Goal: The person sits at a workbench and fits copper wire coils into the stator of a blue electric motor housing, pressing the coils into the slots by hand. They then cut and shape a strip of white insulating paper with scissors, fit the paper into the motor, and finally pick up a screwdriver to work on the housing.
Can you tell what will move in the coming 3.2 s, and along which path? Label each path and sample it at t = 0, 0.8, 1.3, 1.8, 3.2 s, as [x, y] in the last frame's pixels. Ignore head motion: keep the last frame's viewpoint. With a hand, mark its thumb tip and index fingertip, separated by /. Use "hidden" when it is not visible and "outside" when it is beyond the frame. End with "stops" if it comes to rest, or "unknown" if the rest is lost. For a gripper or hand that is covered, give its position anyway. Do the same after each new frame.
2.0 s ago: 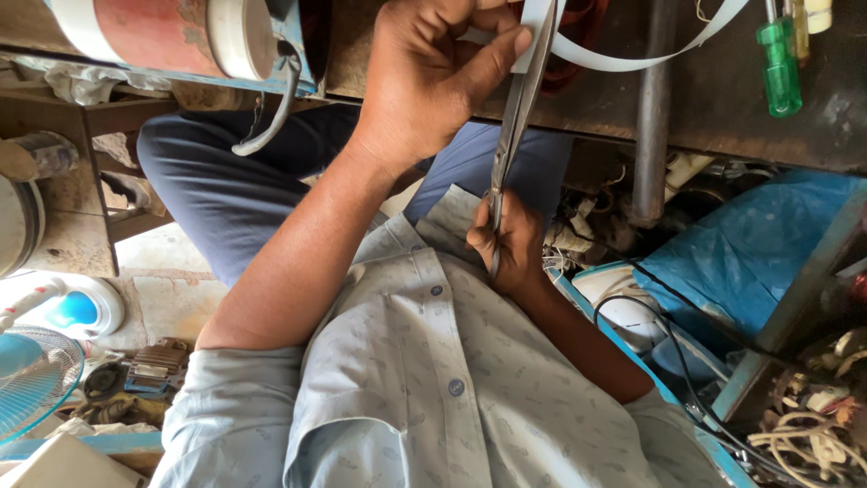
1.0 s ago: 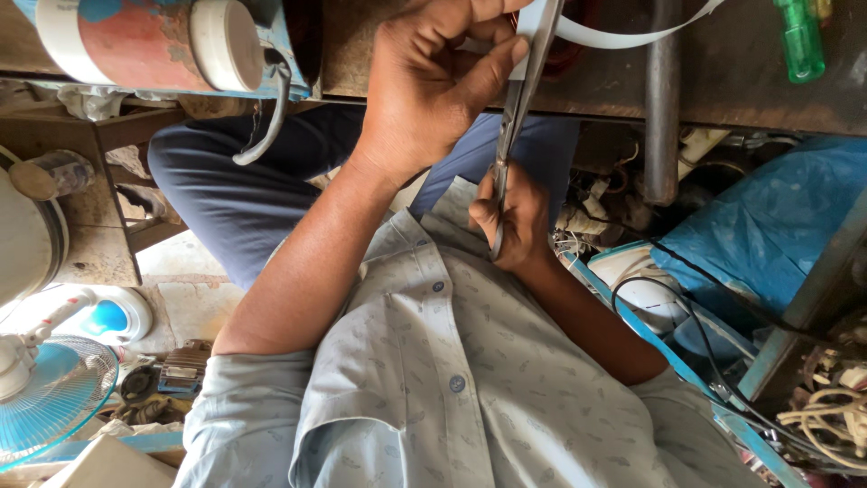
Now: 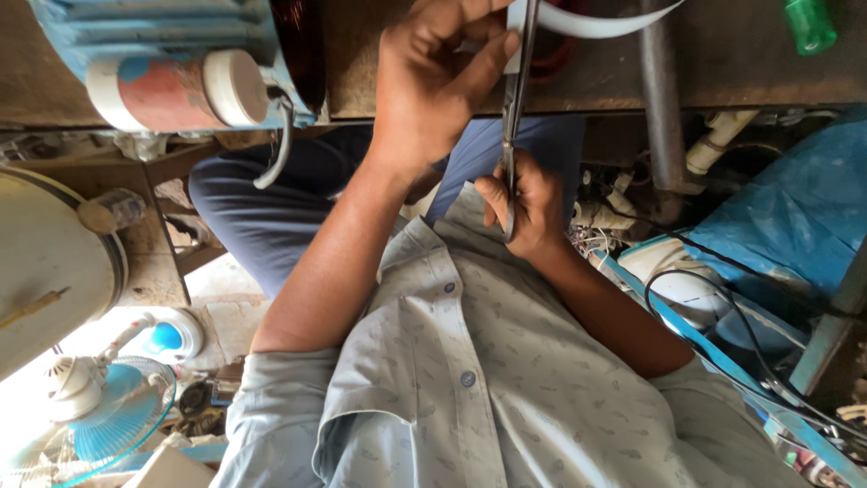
large metal scissors: [513, 102] outside outside hidden hidden
long white insulating paper strip: [612, 27] outside outside hidden hidden
small cut piece of white insulating paper: [515, 30] [453, 152] [446, 191] [471, 133] [461, 178]
left hand: [510, 38]/[512, 8] [458, 158]/[450, 141] [445, 200]/[415, 149] [443, 180]/[425, 123] [417, 208]/[413, 204]
right hand: [478, 180]/[495, 191] [750, 36]/outside [444, 196]/[446, 166] [499, 112]/[495, 98] [497, 169]/[486, 153]

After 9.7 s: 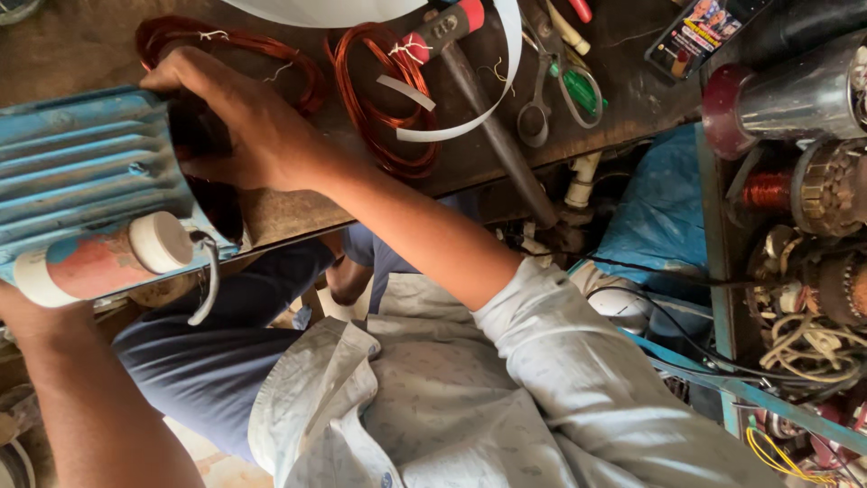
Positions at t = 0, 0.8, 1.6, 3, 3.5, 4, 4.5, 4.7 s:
blue electric motor housing: [102, 187] [74, 195] [64, 186] [48, 164] [45, 168] [49, 174] [67, 190] [69, 191]
left hand: [95, 198]/[70, 183] [77, 206]/[54, 190] [57, 231]/[33, 216] [51, 196]/[29, 178] [41, 197]/[18, 179] [36, 180]/[15, 162] [57, 197]/[38, 179] [60, 202]/[41, 183]
right hand: [186, 164]/[148, 85] [147, 168]/[125, 63] [97, 150]/[91, 57] [655, 70]/[717, 39] unknown

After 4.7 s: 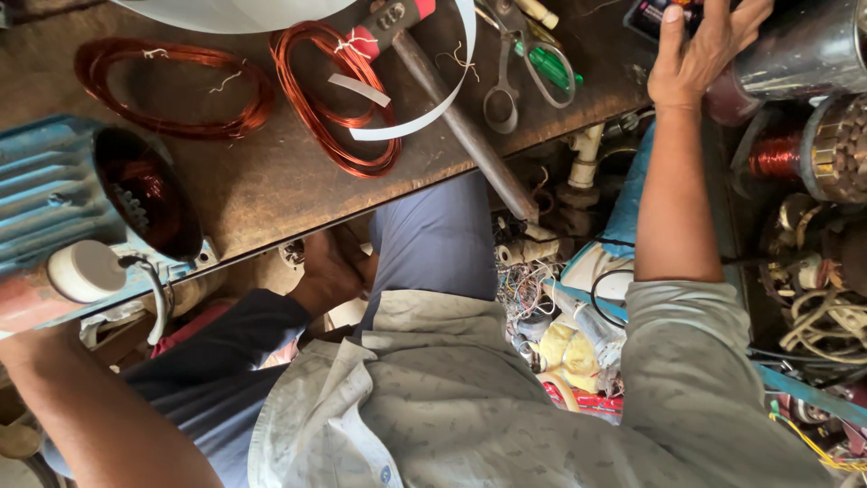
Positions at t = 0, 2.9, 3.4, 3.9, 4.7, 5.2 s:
blue electric motor housing: [76, 217] [55, 214] [59, 210] [70, 204] [88, 192] [79, 198]
left hand: [69, 228]/[50, 212] [2, 220]/outside outside [35, 251]/[4, 199] [66, 225]/[39, 204] [65, 233]/[13, 190]

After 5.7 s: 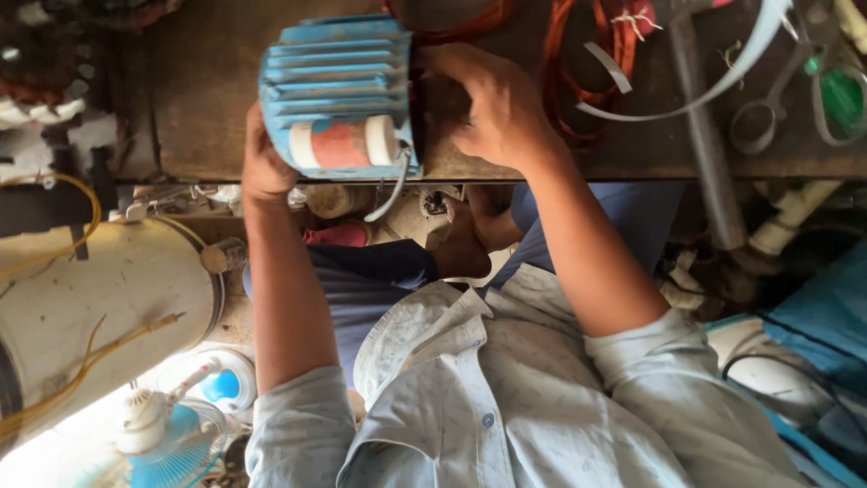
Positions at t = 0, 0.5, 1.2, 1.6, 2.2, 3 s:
blue electric motor housing: [339, 98] [348, 98] [382, 68] [390, 55] [367, 96] [326, 122]
left hand: [313, 126]/[296, 88] [324, 125]/[308, 92] [349, 85]/[346, 43] [354, 74]/[352, 39] [331, 113]/[321, 77] [319, 120]/[273, 81]
right hand: [443, 113]/[427, 61] [466, 94]/[453, 84] [420, 100]/[425, 82] [432, 85]/[434, 68] [464, 60]/[455, 44] [443, 89]/[438, 85]

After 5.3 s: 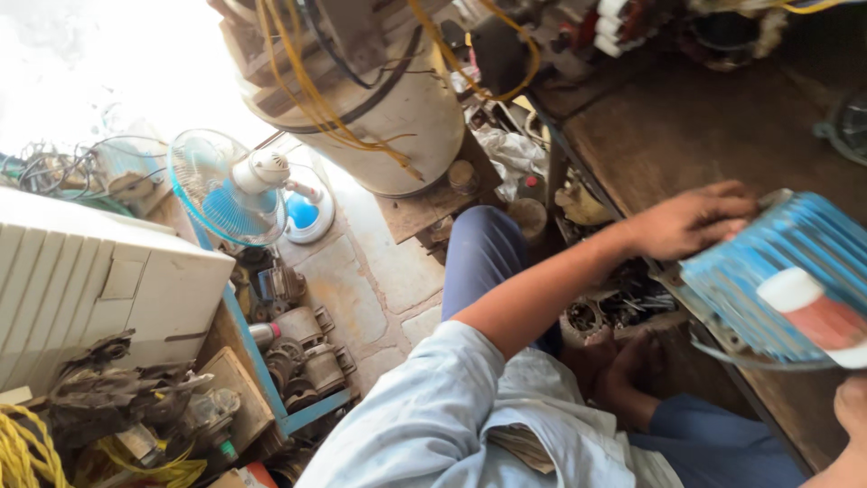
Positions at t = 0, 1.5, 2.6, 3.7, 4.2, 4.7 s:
blue electric motor housing: [786, 282] [703, 249] [683, 240] [718, 259] [749, 280] [749, 278]
left hand: [740, 231]/[753, 216] [684, 252]/[702, 211] [655, 242]/[670, 200] [691, 254]/[715, 230] [712, 258]/[729, 250] [716, 263]/[737, 252]
right hand: [827, 349]/[845, 334] outside outside [843, 330]/outside outside outside

